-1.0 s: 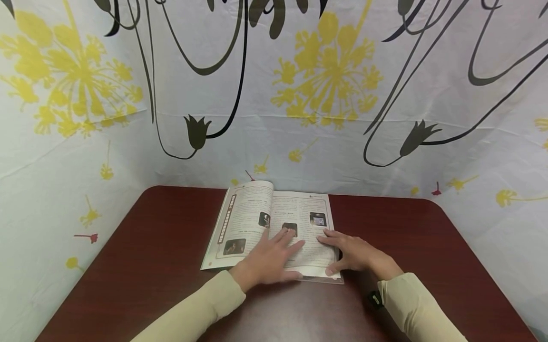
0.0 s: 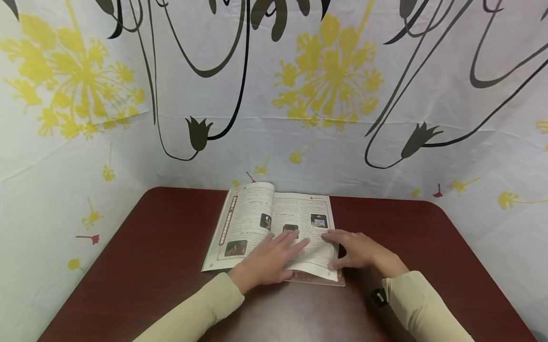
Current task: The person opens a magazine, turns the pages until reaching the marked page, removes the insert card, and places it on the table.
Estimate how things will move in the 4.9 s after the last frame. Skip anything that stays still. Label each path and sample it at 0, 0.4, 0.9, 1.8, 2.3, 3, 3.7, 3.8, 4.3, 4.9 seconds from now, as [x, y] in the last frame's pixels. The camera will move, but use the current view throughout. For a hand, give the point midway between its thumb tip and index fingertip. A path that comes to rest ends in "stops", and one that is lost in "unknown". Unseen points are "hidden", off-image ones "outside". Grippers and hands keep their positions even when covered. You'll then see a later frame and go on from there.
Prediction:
left hand: [306, 255] [309, 250] [305, 241] [293, 235] [289, 241] [285, 243] [280, 240] [280, 239] [278, 238] [275, 237]
right hand: [330, 251] [340, 241] [333, 257] [332, 261] [333, 261] unknown

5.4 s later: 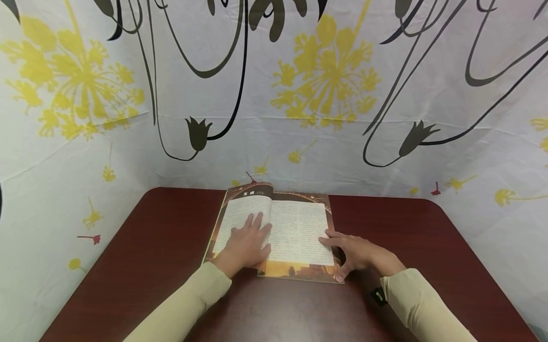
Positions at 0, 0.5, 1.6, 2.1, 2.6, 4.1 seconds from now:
left hand: [275, 234] [285, 237] [301, 252] [301, 249] [303, 241] [292, 235]
right hand: [332, 259] [332, 258] [326, 254] [327, 253] [333, 244] [330, 258]

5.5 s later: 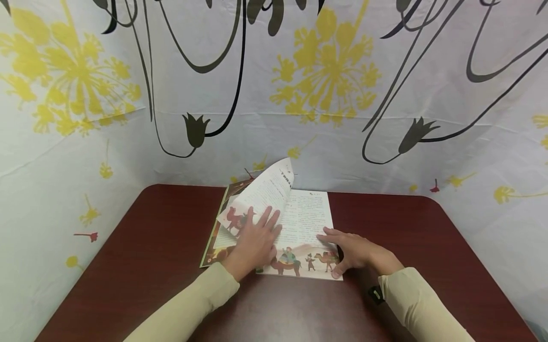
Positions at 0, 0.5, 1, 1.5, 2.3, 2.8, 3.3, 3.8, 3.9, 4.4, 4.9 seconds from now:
left hand: [282, 236] [277, 236] [275, 235] [275, 234] [274, 232] [292, 239] [298, 253] [293, 246] [293, 245] [295, 232] [295, 232]

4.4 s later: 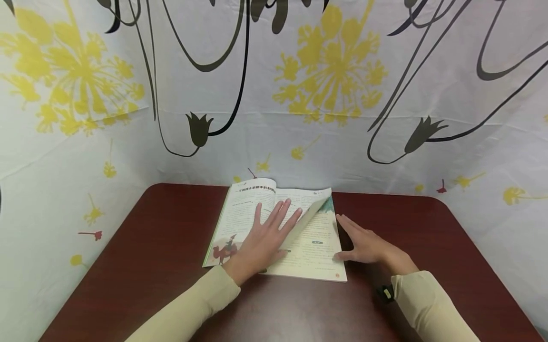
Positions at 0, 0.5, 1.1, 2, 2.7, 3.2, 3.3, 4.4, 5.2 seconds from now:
left hand: [298, 233] [298, 233] [298, 232] [290, 229] [289, 232] [281, 238] [280, 237] [276, 234] [278, 232]
right hand: [340, 236] [333, 255] stops

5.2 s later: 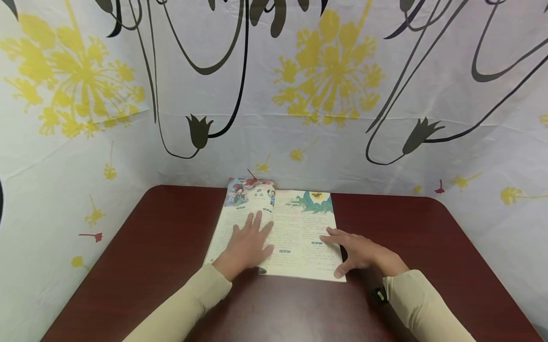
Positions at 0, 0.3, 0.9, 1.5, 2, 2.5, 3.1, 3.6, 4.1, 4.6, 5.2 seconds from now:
left hand: [277, 233] [287, 235] [303, 249] [302, 252] [303, 248] [301, 239] [302, 236] [295, 239] [288, 238] [283, 241] [280, 241]
right hand: [333, 256] [333, 255] [330, 253] [328, 251] [328, 249] [340, 240] [332, 251] [331, 255] stops

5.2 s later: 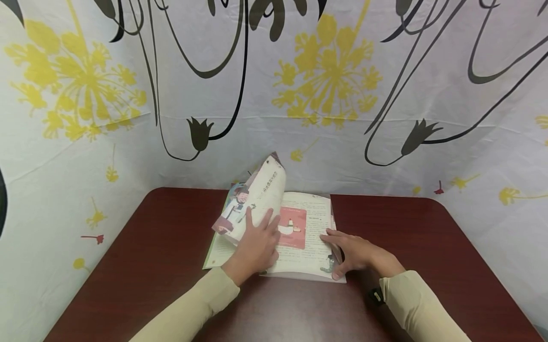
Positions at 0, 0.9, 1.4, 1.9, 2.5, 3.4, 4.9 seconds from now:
pink insert card: [290, 227] [290, 227] [290, 227] [290, 227] [290, 227] [281, 212] [297, 221]

